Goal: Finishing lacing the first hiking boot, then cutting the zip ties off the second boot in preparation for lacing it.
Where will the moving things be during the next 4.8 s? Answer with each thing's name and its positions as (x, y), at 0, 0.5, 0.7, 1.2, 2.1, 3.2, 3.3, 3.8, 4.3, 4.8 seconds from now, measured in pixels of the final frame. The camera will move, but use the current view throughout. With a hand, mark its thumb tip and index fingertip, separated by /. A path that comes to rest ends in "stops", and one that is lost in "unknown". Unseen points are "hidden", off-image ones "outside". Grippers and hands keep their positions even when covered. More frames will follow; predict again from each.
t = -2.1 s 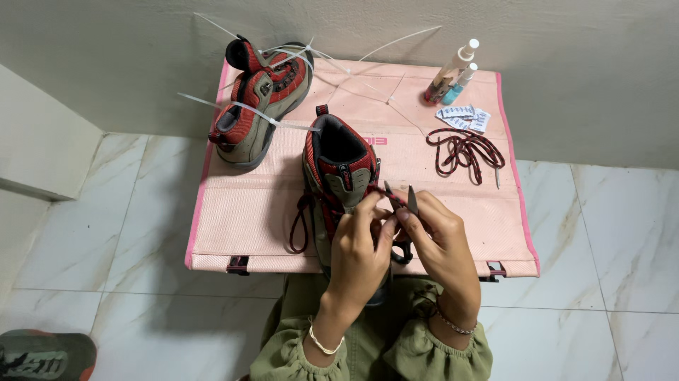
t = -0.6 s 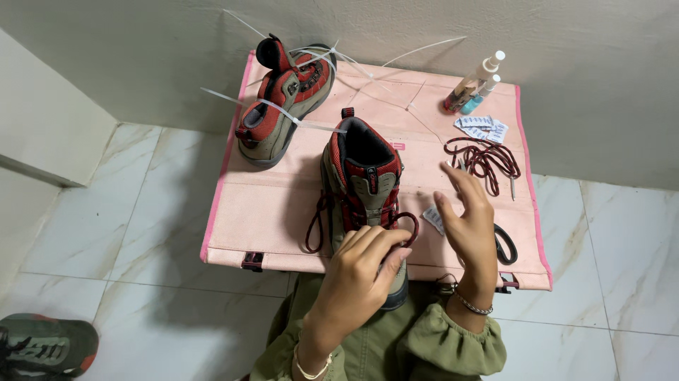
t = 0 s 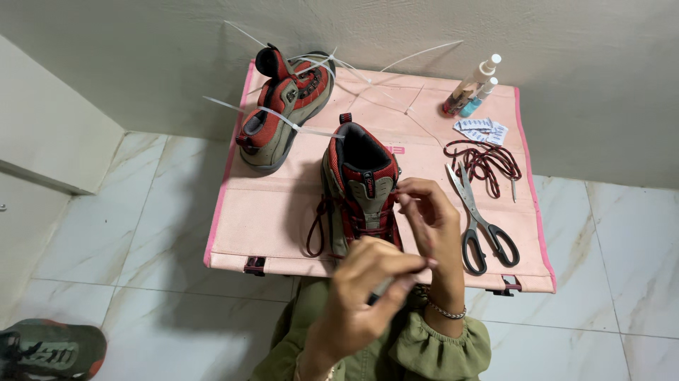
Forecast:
dark red lace threaded in boot: (382, 224) (371, 221) (351, 223) (352, 228) (379, 229) (374, 226) (373, 226) (357, 220) stops
left hand: (413, 283)/(426, 268) (309, 215)/(312, 204) (273, 207)/(274, 205) (247, 219)/(239, 211) (368, 219)/(368, 217) (340, 214)/(336, 211) (333, 210)/(329, 205) (347, 226)/(335, 208) (316, 227)/(312, 218) (342, 208)/(340, 209)
right hand: (403, 203)/(401, 199) (442, 221)/(442, 216) (400, 264)/(389, 221) (413, 209)/(416, 184) (393, 216)/(391, 213) (402, 222)/(399, 210) (401, 219)/(394, 204) (373, 226)/(361, 198) (401, 208)/(407, 182) (365, 213)/(400, 169)

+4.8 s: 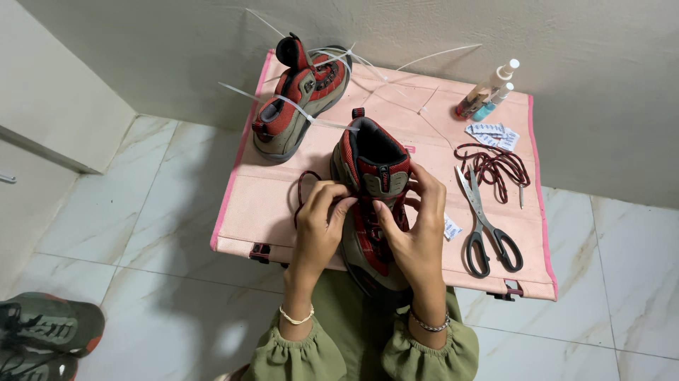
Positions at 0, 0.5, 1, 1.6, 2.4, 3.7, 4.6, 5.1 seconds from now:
red and grey laced hiking boot: (375, 206) (367, 202) (364, 198) (369, 199) (370, 196) (370, 187) (366, 191) (358, 182)
dark red lace threaded in boot: (369, 217) (353, 200) (346, 189) (342, 183) (351, 188) (331, 197) (369, 196) (372, 185)
left hand: (354, 201)/(352, 202) (342, 184)/(345, 193) (340, 167)/(340, 176) (345, 186)/(338, 183) (344, 190)/(351, 191) (361, 202)/(365, 188) (392, 215)/(397, 199) (398, 222)/(404, 217)
right hand: (376, 207)/(415, 166) (370, 203)/(403, 157) (360, 203)/(400, 155) (362, 205)/(402, 157) (365, 203)/(399, 159) (381, 206)/(414, 154) (401, 203)/(435, 182) (399, 178)/(408, 177)

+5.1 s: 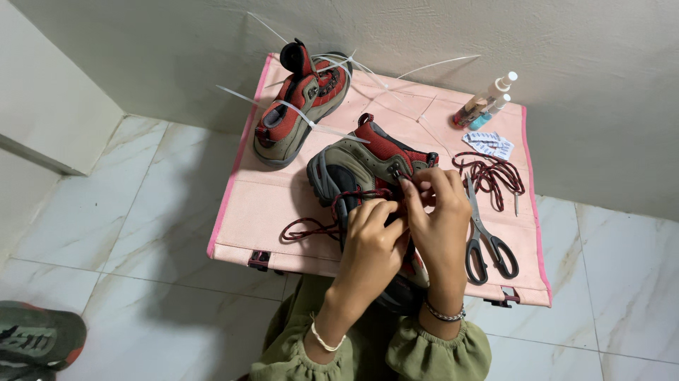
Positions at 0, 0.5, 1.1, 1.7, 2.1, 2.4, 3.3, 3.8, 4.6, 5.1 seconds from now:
red and grey laced hiking boot: (366, 190) (383, 197) (395, 202) (392, 207) (391, 208) (397, 211) (415, 207) (413, 193) (404, 202) (404, 202)
dark red lace threaded in boot: (380, 194) (396, 213) (397, 215) (397, 218) (396, 219) (398, 219) (386, 214) (388, 222) (370, 200) (351, 188)
left hand: (406, 232)/(412, 227) (396, 170)/(414, 149) (394, 189)/(407, 150) (397, 187)/(388, 175) (393, 189)/(377, 183) (393, 193)/(377, 182) (383, 193)/(353, 150) (414, 178)/(356, 151) (335, 195)/(341, 193) (325, 213)/(351, 222)
right hand: (407, 187)/(416, 187) (415, 181)/(416, 197) (417, 184)/(417, 200) (418, 187)/(411, 191) (419, 189)/(409, 207) (419, 191)/(409, 211) (402, 201)/(419, 163) (394, 195)/(415, 161) (402, 199)/(430, 183) (347, 223)/(341, 216)

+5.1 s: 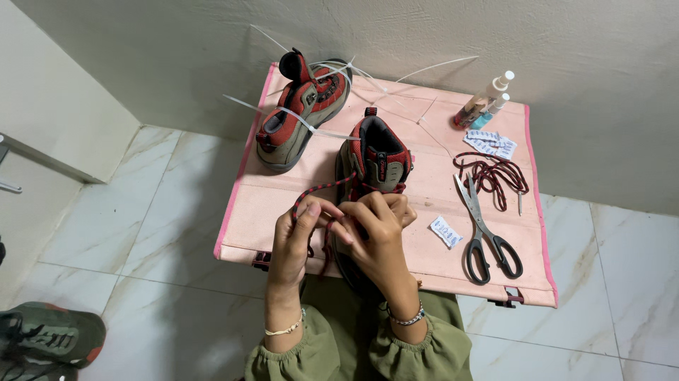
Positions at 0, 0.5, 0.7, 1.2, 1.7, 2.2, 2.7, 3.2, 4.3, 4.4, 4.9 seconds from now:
red and grey laced hiking boot: (371, 185) (371, 185) (371, 185) (406, 187) (408, 181) stops
dark red lace threaded in boot: (345, 188) (385, 190) (398, 186) (405, 188) (403, 187) (412, 180) (404, 179) (409, 178) stops
left hand: (318, 212)/(345, 221) (323, 203)/(326, 189) (380, 199)/(383, 189) (389, 197)/(384, 195) (413, 209)/(401, 183) (413, 188)/(365, 156) (409, 193)/(361, 162) (406, 192)/(359, 162) stops
right hand: (342, 222)/(337, 215) (475, 201)/(462, 192) (465, 201)/(482, 173) (431, 196)/(428, 182) (411, 187)/(409, 188) (419, 160)/(413, 167) (410, 153)/(406, 159) (416, 169)/(411, 166) (404, 178)/(407, 166) stops

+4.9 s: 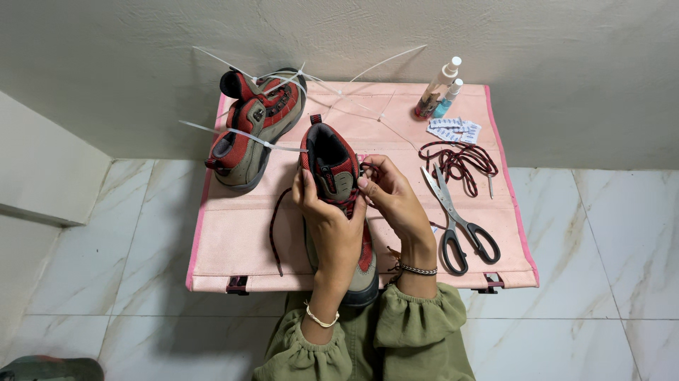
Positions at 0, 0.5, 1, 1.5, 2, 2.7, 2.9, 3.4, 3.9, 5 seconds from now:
left hand: (362, 202)/(308, 176) (361, 202)/(307, 177) (362, 204)/(306, 177) (360, 204)/(308, 179) (360, 205)/(308, 178) (367, 198)/(308, 176) (366, 198)/(307, 177) (367, 196)/(310, 175) (352, 192)/(300, 166) (358, 184)/(305, 160)
right hand: (357, 185)/(359, 171) (354, 187)/(358, 171) (356, 186)/(360, 172) (353, 186)/(356, 170) (353, 188)/(355, 171) (375, 171)/(372, 183) (373, 172)/(366, 183) (375, 176)/(371, 192) (363, 188)/(373, 167) (373, 165)/(367, 168)

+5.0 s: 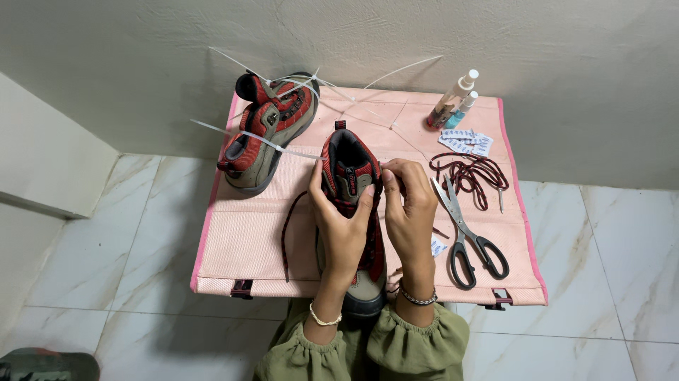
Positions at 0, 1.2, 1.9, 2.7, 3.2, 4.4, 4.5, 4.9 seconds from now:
red and grey laced hiking boot: (350, 206) (354, 208) (351, 205) (352, 222) stops
dark red lace threaded in boot: (380, 185) (384, 187) (380, 184) (357, 212) (352, 216) (345, 234) (345, 235) (352, 240)
left hand: (372, 193)/(320, 167) (386, 203)/(318, 173) (379, 200)/(325, 181) (309, 211)/(320, 224) (336, 201)/(325, 198) (334, 200)/(318, 173) (334, 202)/(319, 175) (340, 208)/(317, 183)
right hand: (390, 175)/(383, 179) (396, 172)/(386, 180) (401, 175)/(390, 180) (395, 197)/(396, 214) (364, 203)/(373, 191) (335, 200)/(344, 173) (342, 198)/(345, 176) (351, 196)/(345, 180)

